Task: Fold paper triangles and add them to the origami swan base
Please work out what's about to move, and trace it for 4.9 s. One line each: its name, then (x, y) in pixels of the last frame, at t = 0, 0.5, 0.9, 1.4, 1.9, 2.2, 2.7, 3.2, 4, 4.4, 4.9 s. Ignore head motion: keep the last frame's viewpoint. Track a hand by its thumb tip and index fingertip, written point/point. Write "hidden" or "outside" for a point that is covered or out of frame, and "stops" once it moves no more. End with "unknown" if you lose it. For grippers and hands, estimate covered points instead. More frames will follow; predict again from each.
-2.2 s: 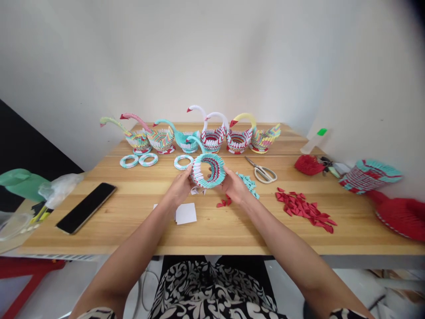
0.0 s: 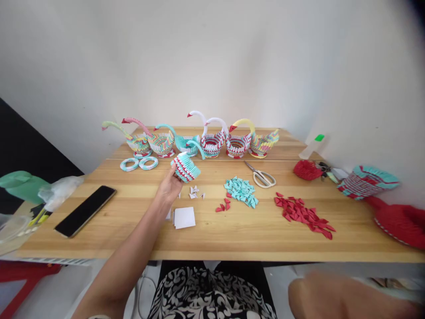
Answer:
teal, red and white origami swan base: (185, 167) (185, 168) (185, 167) (186, 167) (185, 167) (186, 166) (185, 167) (184, 168) (196, 162) (191, 164) (186, 164)
left hand: (175, 162)/(180, 158) (175, 161)/(181, 158) (175, 162)/(180, 158) (175, 161)/(180, 157) (175, 161)/(180, 157) (174, 161)/(180, 157) (173, 161)/(179, 157) (174, 161)/(180, 159) (197, 177)/(196, 169) (194, 175)/(192, 169) (183, 167)/(186, 161)

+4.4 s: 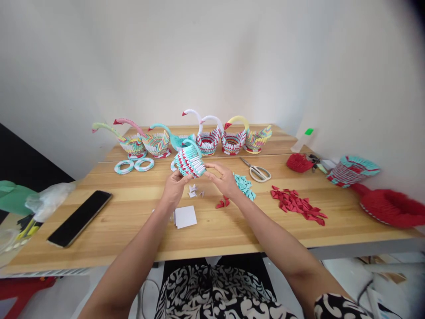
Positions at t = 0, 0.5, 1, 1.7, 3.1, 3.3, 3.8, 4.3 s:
teal, red and white origami swan base: (190, 163) (185, 164) (195, 168) (196, 168) (194, 166) (196, 166) (199, 168) (198, 171)
left hand: (193, 174)/(191, 168) (182, 166)/(185, 160) (196, 175)/(196, 169) (200, 178)/(196, 169) (198, 177)/(194, 168) (200, 180)/(196, 171) (201, 181)/(199, 174) (188, 171)/(190, 169)
right hand: (205, 172)/(203, 166) (207, 173)/(203, 170) (204, 174)/(204, 174) (204, 175)/(203, 176) (219, 163)/(210, 163) (217, 165)/(207, 165) (209, 170)/(207, 174) (220, 160)/(215, 155)

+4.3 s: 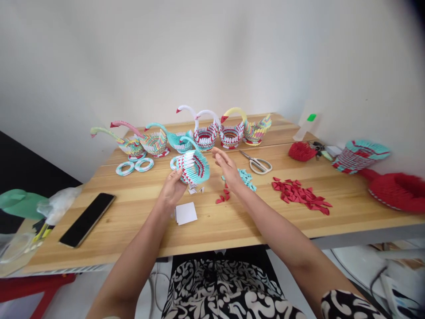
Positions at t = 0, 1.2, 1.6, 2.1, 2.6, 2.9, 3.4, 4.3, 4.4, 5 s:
teal, red and white origami swan base: (194, 167) (192, 161) (195, 161) (191, 159) (193, 161) (194, 161) (192, 161) stops
left hand: (184, 168)/(187, 166) (187, 167)/(186, 162) (189, 168)/(188, 162) (190, 168)/(186, 161) (193, 169)/(188, 163) (192, 169)/(187, 164) (190, 168)/(187, 167) (191, 168)/(185, 162) stops
right hand: (216, 155)/(211, 150) (206, 164)/(204, 155) (206, 163)/(204, 158) (207, 165)/(208, 152) (202, 174)/(198, 171) (203, 174)/(200, 172) (203, 173)/(200, 168) (203, 172)/(210, 149) stops

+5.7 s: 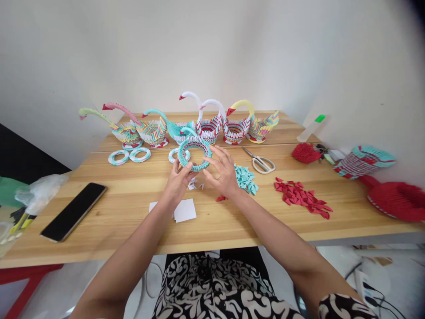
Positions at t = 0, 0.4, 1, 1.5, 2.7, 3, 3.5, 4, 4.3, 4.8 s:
left hand: (193, 162)/(189, 157) (196, 164)/(190, 159) (187, 158)/(196, 161) (189, 160)/(193, 160) (193, 165)/(190, 160) (193, 165)/(189, 160) (192, 166)/(188, 162) (193, 164)/(190, 160) (193, 163)/(189, 160) (200, 169)/(194, 156)
right hand: (205, 169)/(202, 158) (206, 170)/(203, 167) (207, 168)/(204, 167) (208, 168)/(205, 166) (209, 167)/(206, 164) (209, 167)/(206, 164) (210, 168)/(206, 165) (210, 167)/(207, 163) (207, 168)/(208, 152) (209, 166)/(206, 163)

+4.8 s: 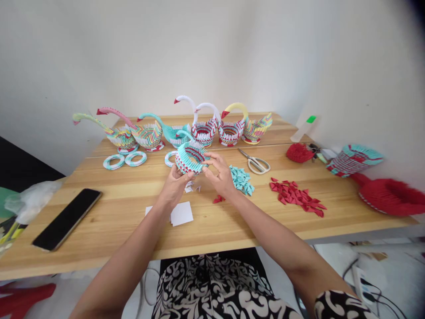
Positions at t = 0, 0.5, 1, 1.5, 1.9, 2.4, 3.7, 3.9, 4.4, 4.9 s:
teal, red and white origami swan base: (191, 158) (176, 160) (180, 162) (187, 167) (189, 169) (187, 168) stops
small white folded paper triangle: (199, 189) (199, 189) (198, 184) (205, 167) (202, 168) (198, 168) (199, 170) stops
left hand: (196, 171)/(189, 159) (181, 163)/(175, 152) (180, 162)/(179, 153) (183, 164)/(186, 161) (186, 166)/(189, 164) (186, 166)/(191, 163) (187, 166)/(188, 164) (188, 167)/(188, 163) stops
right hand: (204, 168)/(201, 166) (201, 174)/(198, 171) (200, 180)/(199, 181) (206, 163)/(205, 162) (204, 166)/(204, 164) (202, 169)/(203, 168) (201, 171)/(199, 168) (201, 171)/(200, 171) (203, 169)/(202, 170) (203, 169)/(203, 170)

